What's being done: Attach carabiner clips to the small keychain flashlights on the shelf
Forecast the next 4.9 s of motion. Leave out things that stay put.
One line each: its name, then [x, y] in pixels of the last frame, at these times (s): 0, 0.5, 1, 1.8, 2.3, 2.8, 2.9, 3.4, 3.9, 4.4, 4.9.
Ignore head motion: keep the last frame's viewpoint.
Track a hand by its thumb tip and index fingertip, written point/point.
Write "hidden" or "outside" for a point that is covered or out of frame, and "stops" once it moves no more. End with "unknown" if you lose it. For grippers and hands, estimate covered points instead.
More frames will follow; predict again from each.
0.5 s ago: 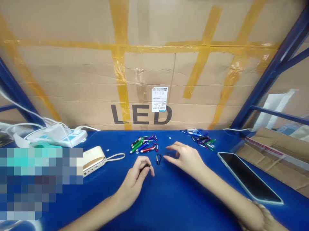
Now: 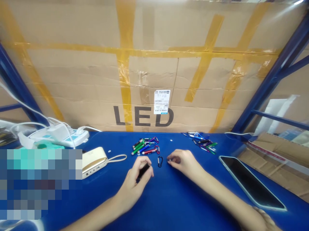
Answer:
black keychain flashlight: [142, 172] [148, 173] [151, 175] [155, 186] [155, 181] [155, 176] [154, 175] [153, 178] [156, 186] [152, 173] [144, 160]
small flashlight end cap: [169, 160] [158, 168] [159, 173] [160, 186] [160, 178] [160, 174] [160, 173] [159, 178] [160, 185] [159, 172] [146, 157]
left hand: [151, 167]/[151, 165] [155, 171]/[159, 172] [156, 175]/[160, 176] [152, 184]/[158, 182] [152, 179]/[160, 179] [156, 178]/[163, 173] [155, 175]/[161, 172] [155, 178]/[157, 181] [155, 183]/[154, 193] [155, 172]/[159, 169] [146, 159]/[150, 164]
right hand: [169, 160]/[167, 160] [158, 172]/[159, 167] [161, 173]/[159, 175] [160, 186]/[163, 198] [156, 175]/[164, 195] [159, 167]/[164, 189] [159, 170]/[163, 185] [164, 176]/[161, 179] [162, 184]/[164, 194] [160, 172]/[161, 174] [165, 167]/[163, 167]

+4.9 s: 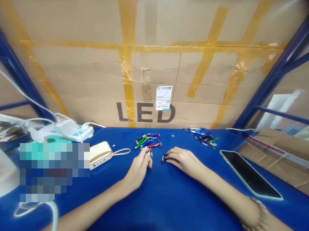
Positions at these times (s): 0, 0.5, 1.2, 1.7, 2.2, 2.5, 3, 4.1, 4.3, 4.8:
black keychain flashlight: [147, 153] [144, 153] [147, 163] [152, 168] [150, 166] [150, 165] [148, 162] [149, 163] [150, 165] [158, 164]
black carabiner clip: [163, 160] [168, 162] [161, 165] [166, 174] [166, 172] [165, 168] [159, 168] [161, 168] [163, 166] [167, 163]
small flashlight end cap: [150, 150] [146, 150] [149, 157] [154, 163] [152, 160] [152, 159] [149, 155] [152, 158] [152, 160] [161, 161]
left hand: [149, 152]/[153, 157] [147, 150]/[149, 158] [157, 160]/[151, 165] [160, 164]/[154, 171] [160, 163]/[154, 169] [160, 162]/[154, 167] [160, 158]/[152, 162] [158, 161]/[152, 167] [158, 162]/[154, 168] [161, 167]/[161, 170]
right hand: [167, 160]/[165, 160] [171, 165]/[172, 168] [161, 166]/[158, 165] [160, 174]/[164, 180] [159, 174]/[162, 181] [159, 170]/[162, 172] [161, 167]/[158, 166] [160, 170]/[160, 172] [161, 168]/[162, 173] [166, 163]/[162, 159]

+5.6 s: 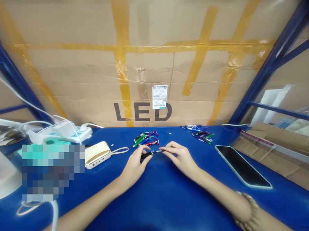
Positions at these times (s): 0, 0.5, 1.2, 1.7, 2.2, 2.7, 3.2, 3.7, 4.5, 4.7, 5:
black keychain flashlight: [147, 155] [150, 160] [153, 158] [157, 159] [158, 161] [156, 160] [157, 161] [156, 161] [158, 160] [156, 161] [154, 165]
black carabiner clip: [160, 151] [163, 160] [167, 160] [169, 161] [169, 162] [169, 162] [169, 162] [169, 162] hidden hidden hidden
small flashlight end cap: [153, 153] [158, 158] hidden hidden hidden hidden hidden hidden hidden hidden hidden
left hand: [151, 155]/[152, 152] [154, 161]/[155, 150] [153, 153]/[152, 156] [142, 148]/[145, 147] [142, 148]/[145, 148] [142, 148]/[146, 149] [142, 149]/[145, 149] [143, 149]/[146, 149] [145, 151]/[148, 150] [144, 150]/[147, 152] [142, 147]/[143, 154]
right hand: [163, 151]/[158, 150] [158, 161]/[151, 148] [158, 160]/[150, 157] [158, 160]/[151, 157] [157, 162]/[152, 159] [158, 161]/[150, 158] [157, 162]/[151, 161] [158, 161]/[150, 159] [157, 161]/[152, 162] [157, 162]/[151, 163] [157, 164]/[148, 162]

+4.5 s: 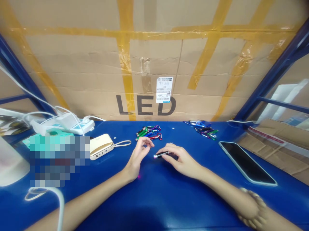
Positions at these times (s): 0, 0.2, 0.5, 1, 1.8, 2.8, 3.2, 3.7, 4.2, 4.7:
black keychain flashlight: [161, 154] [160, 154] [157, 158] [156, 159] [154, 152] [138, 140] stops
green keychain flashlight: [214, 132] [214, 132] [214, 132] [214, 132] [214, 132] hidden hidden [189, 132] [188, 132] [197, 139]
purple keychain flashlight: hidden hidden hidden hidden hidden hidden [200, 137] [188, 148] [193, 146] [194, 132]
left hand: [149, 145]/[151, 143] [148, 143]/[151, 145] [145, 140]/[147, 147] [146, 140]/[147, 148] [158, 154]/[158, 154] [151, 150]/[154, 152] [152, 151]/[155, 152] [153, 153]/[157, 154] stops
right hand: [161, 155]/[156, 156] [161, 155]/[155, 156] [161, 158]/[152, 155] [161, 158]/[151, 157] [164, 154]/[159, 156] [203, 133]/[205, 134] [202, 140]/[200, 140] [190, 137]/[188, 134] [191, 124]/[185, 125] [198, 128]/[197, 135]

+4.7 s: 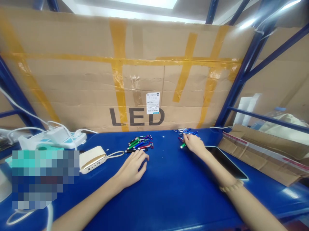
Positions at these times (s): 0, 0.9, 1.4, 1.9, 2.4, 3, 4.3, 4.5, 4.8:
green keychain flashlight: [183, 146] [152, 161] [150, 162] [150, 161] [149, 160] [150, 164] [148, 164] [147, 167] [147, 167]
left hand: [145, 162]/[149, 163] [148, 158]/[147, 160] [149, 161]/[147, 168] [151, 164]/[147, 170] [143, 156]/[145, 156] [138, 159]/[146, 148] [140, 159]/[148, 150] stops
right hand: [184, 135]/[184, 142] [153, 155]/[156, 167] [152, 164]/[144, 167] [153, 163]/[148, 170] [154, 162]/[146, 162] [153, 166]/[148, 166] [153, 167]/[146, 165] stops

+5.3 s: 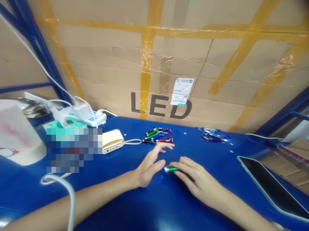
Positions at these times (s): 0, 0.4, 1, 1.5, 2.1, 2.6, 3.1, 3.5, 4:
green keychain flashlight: [172, 169] [172, 167] [174, 167] [169, 163] [169, 157] [169, 157] hidden hidden hidden
purple keychain flashlight: hidden hidden hidden hidden hidden hidden [209, 147] [211, 142] [184, 145]
left hand: [167, 159]/[176, 149] [168, 160]/[177, 150] [169, 158]/[176, 152] [173, 165]/[174, 160] [162, 157]/[159, 158] [164, 157]/[160, 161] [161, 156]/[160, 149] [164, 156]/[163, 146] [179, 143]/[178, 146]
right hand: [176, 172]/[167, 168] [178, 171]/[167, 162] [181, 166]/[168, 162] [177, 163]/[174, 165] [192, 148]/[194, 140] [211, 143]/[213, 142] [212, 147]/[217, 144] [209, 143]/[205, 141] [192, 149]/[186, 142]

